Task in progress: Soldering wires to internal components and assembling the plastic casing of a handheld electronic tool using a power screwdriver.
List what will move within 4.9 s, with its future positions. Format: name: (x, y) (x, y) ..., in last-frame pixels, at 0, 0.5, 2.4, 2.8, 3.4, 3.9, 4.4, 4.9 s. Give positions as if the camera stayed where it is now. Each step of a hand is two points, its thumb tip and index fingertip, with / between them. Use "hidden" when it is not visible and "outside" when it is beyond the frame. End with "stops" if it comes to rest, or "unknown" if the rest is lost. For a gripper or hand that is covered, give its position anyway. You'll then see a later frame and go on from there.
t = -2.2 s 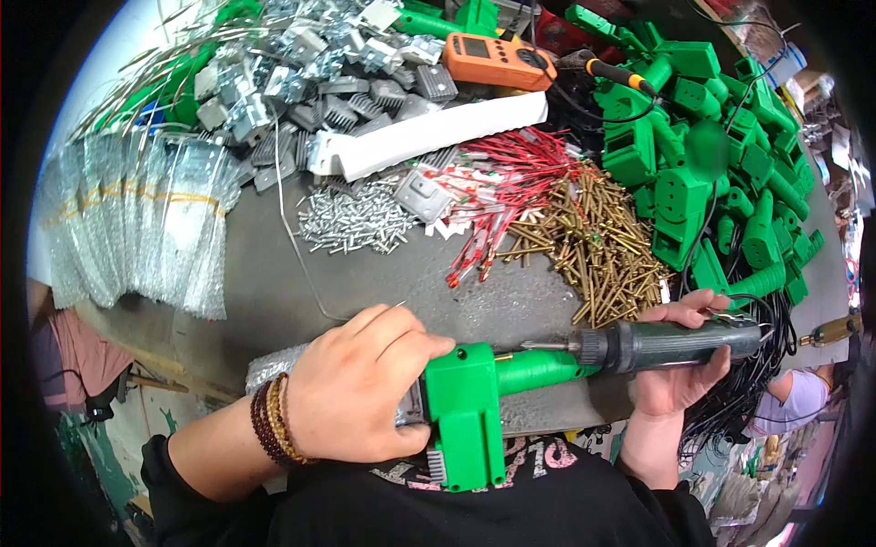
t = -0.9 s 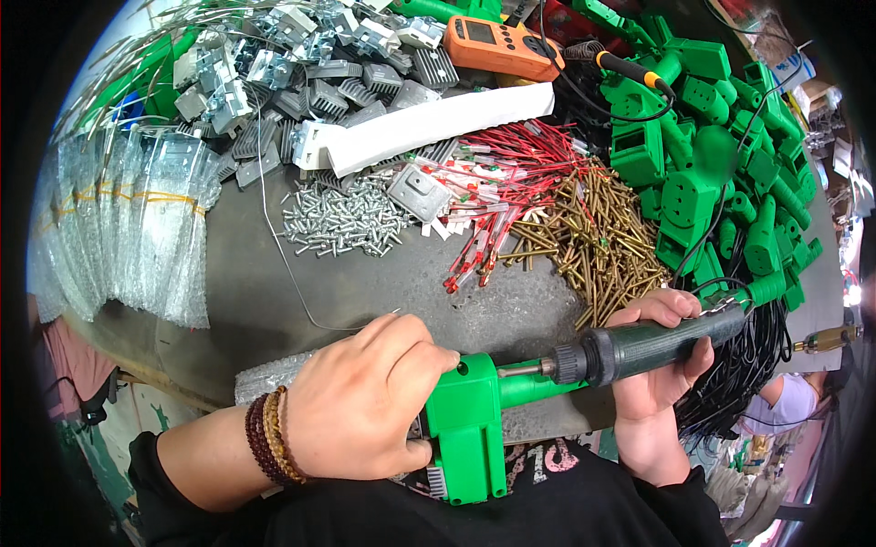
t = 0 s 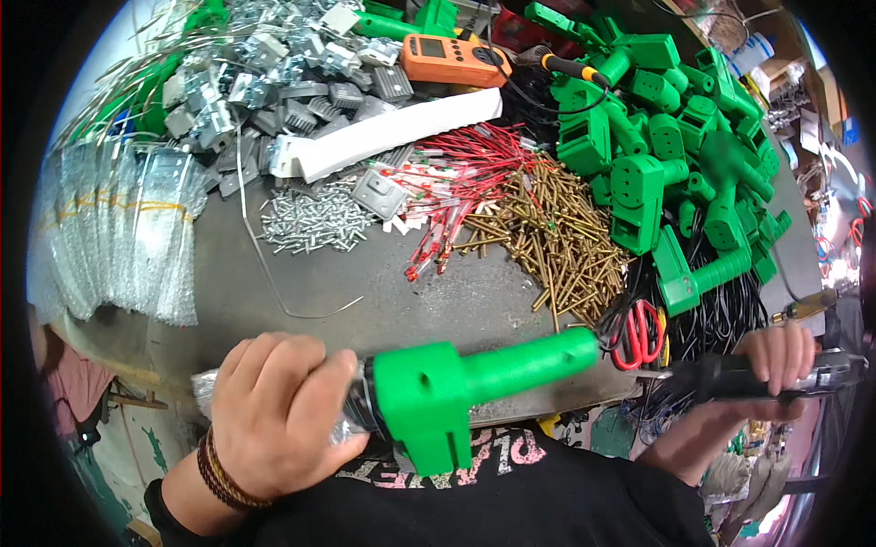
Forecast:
assembled green tool with wrapped plate and black cord: (422, 397) (460, 436) (393, 441) (412, 466) (235, 473) (211, 470) (219, 459) (224, 449)
dark power screwdriver: (753, 376) (757, 260) (749, 369) stops
left hand: (354, 425)/(352, 352) (377, 447)/(387, 451) (342, 438)/(341, 351) (329, 463)/(330, 379) outside/(248, 494) (159, 462)/(167, 462) (301, 467)/(304, 463) (343, 382)/(349, 378)
right hand: (793, 417)/(805, 375) (747, 287)/(768, 266) (658, 292)/(658, 265) (685, 256)/(688, 238) (308, 537)/(271, 542) (352, 407)/(297, 399) (437, 401)/(400, 380) (647, 367)/(666, 341)

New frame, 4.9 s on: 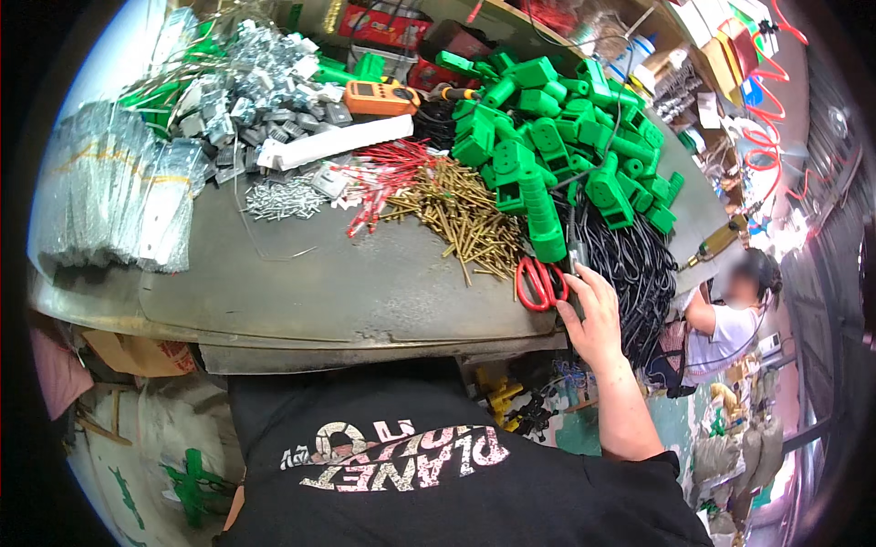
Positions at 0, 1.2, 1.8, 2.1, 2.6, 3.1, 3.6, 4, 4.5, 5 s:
bubble-wrapped heating plate with white wires: hidden hidden (172, 186) (177, 194) (304, 304) (276, 296) (282, 295) (273, 296) (296, 272) (296, 272)
green casing half with handle: (537, 212) (537, 212) (537, 212) (537, 212) (537, 212) (537, 212) (537, 212) (537, 212) (482, 280) (388, 361)
green casing half with handle: (542, 205) (542, 205) (542, 205) (542, 205) (542, 205) (542, 205) (542, 205) (542, 205) (497, 272) (495, 302)
small black gasket: hidden hidden hidden hidden hidden hidden (366, 307) (362, 318) (365, 301) (368, 280)
left hand: (297, 404)/(302, 402) (234, 401)/(233, 399) (180, 214)/(158, 200) (185, 217)/(166, 198) (321, 344)/(327, 291) (372, 303)/(373, 295) (382, 333)/(379, 286) (366, 351)/(371, 298) (416, 321)/(384, 222) (395, 375)/(350, 283)
right hand: (558, 308)/(566, 280) (450, 357)/(441, 306) (421, 253)/(423, 237) (428, 134)/(427, 139) (425, 116)/(427, 120) (404, 207)/(410, 207) (393, 324)/(385, 300) (485, 255)/(494, 252) (489, 330)/(502, 285) (493, 305)/(491, 236)

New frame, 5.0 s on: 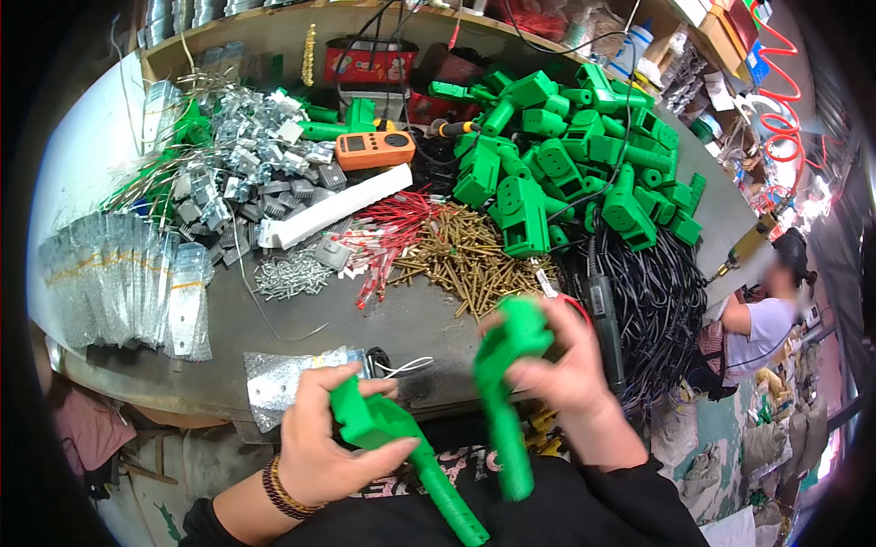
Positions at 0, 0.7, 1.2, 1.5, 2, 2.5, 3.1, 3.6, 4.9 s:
dark power screwdriver: (605, 325) (605, 325) (605, 325) (605, 325) (605, 325) (605, 325) (605, 325) (605, 325) (595, 294)
green casing half with handle: (400, 444) (352, 417) (315, 336) (343, 329) (350, 337) (353, 316) (377, 343) (444, 328) (426, 349)
green casing half with handle: (504, 376) (519, 191) stops
long brass screw: hidden hidden (467, 290) (458, 345) (415, 359) (419, 342) hidden hidden (436, 381)
left hand: (412, 448)/(359, 370) (298, 452)/(282, 406) (229, 374)/(236, 335) (272, 370)/(265, 330) (320, 358)/(310, 339) (328, 370)/(310, 339) (356, 345)/(362, 319) (403, 407)/(390, 358) (427, 410)/(407, 355)
right hand: (501, 380)/(498, 302) (482, 314)/(482, 310) (468, 309)/(466, 295) (445, 359)/(442, 343) (451, 373)/(425, 358) (461, 357)/(429, 328) (469, 340)/(439, 324) (501, 364)/(476, 335) (581, 338)/(598, 297)

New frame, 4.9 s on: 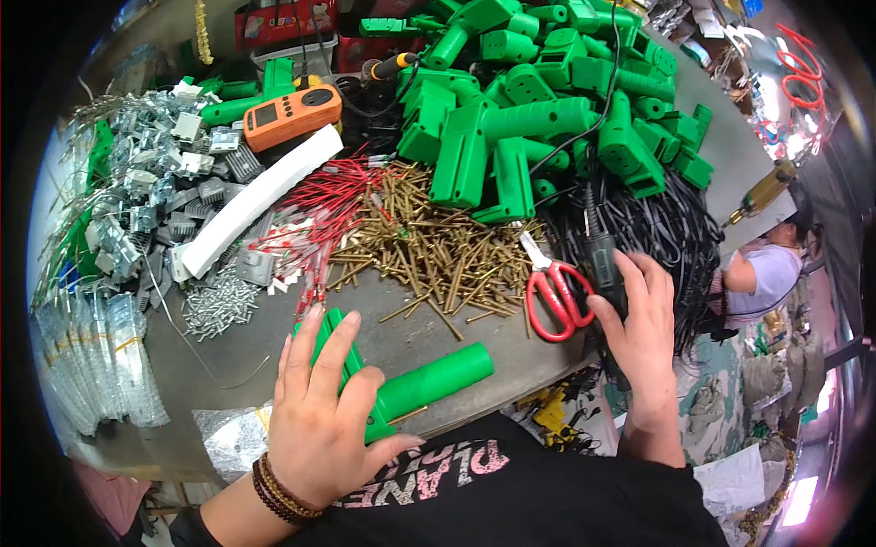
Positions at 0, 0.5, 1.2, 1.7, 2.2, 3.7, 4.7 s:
dark power screwdriver: (606, 276) (687, 301) (574, 354) (531, 375) (529, 380) (523, 342) (512, 335)
bubble-wrapped heating plate with white wires: (246, 438) (246, 438) (246, 438) (246, 438) (246, 438) (294, 429) (295, 416)
green casing half with handle: (383, 390) (393, 388) (397, 392) (398, 392) (396, 393) (367, 387) (365, 384)
left hand: (406, 440)/(368, 384) (400, 429)/(375, 382) (408, 425)/(387, 380) (404, 421)/(386, 379) (396, 423)/(381, 383) (335, 410)/(309, 317) (349, 452)/(306, 313)
right hand: (585, 317)/(604, 268) (732, 311)/(689, 244) (658, 327)/(633, 282) (630, 360)/(599, 311) (617, 379)/(596, 331) (642, 344)/(623, 260) (631, 328)/(608, 252)

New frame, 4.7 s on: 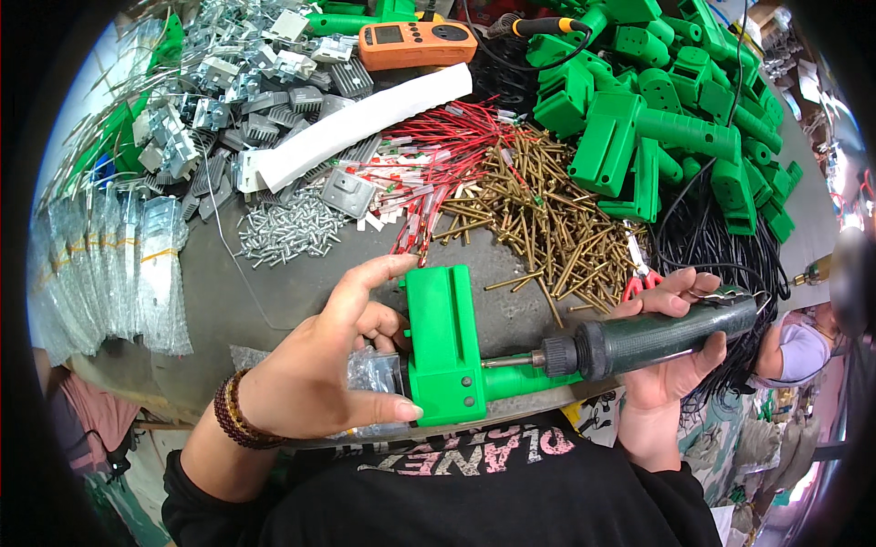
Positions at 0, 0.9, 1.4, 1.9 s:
dark power screwdriver: (646, 338) (636, 323) (635, 320) (743, 339)
bubble-wrapped heating plate with white wires: (363, 380) (358, 398) (355, 400) (274, 418)
left hand: (418, 429)/(397, 260) (409, 406)/(404, 248) (414, 402)/(406, 249) (431, 395)/(475, 370)
right hand: (722, 354)/(718, 277) (704, 336)/(696, 273) (699, 335)/(694, 271) (800, 328)/(774, 261)

